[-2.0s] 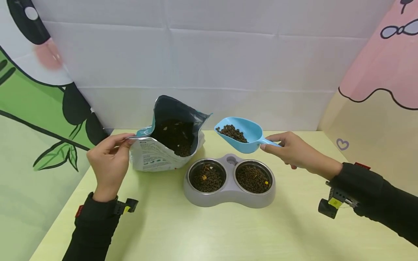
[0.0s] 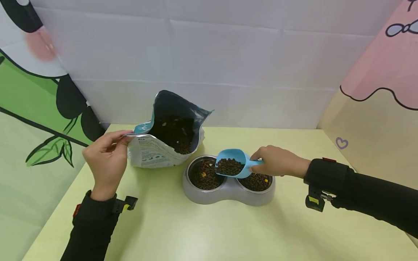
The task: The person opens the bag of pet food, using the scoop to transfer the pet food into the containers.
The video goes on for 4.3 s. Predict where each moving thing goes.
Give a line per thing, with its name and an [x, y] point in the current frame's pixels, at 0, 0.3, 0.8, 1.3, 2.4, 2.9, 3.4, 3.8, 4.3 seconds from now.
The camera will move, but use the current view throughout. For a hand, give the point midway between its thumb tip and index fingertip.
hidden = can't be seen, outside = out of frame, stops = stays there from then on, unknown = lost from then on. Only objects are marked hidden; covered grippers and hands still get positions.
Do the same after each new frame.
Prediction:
white pet food bag: [167, 134] [167, 134] [166, 134] [166, 134] [167, 134] [168, 134] [167, 132] [165, 127] [163, 120]
blue plastic scoop: [234, 163] [234, 162] [231, 161] [223, 161] [225, 155] [227, 153] [239, 146] [258, 142] [290, 152]
left hand: [125, 133] [124, 133] [124, 134] [123, 134] [125, 133] [126, 133] [125, 128] [122, 119] [118, 106]
right hand: [247, 171] [246, 171] [243, 168] [237, 168] [242, 162] [242, 161] [255, 159] [270, 160] [296, 168]

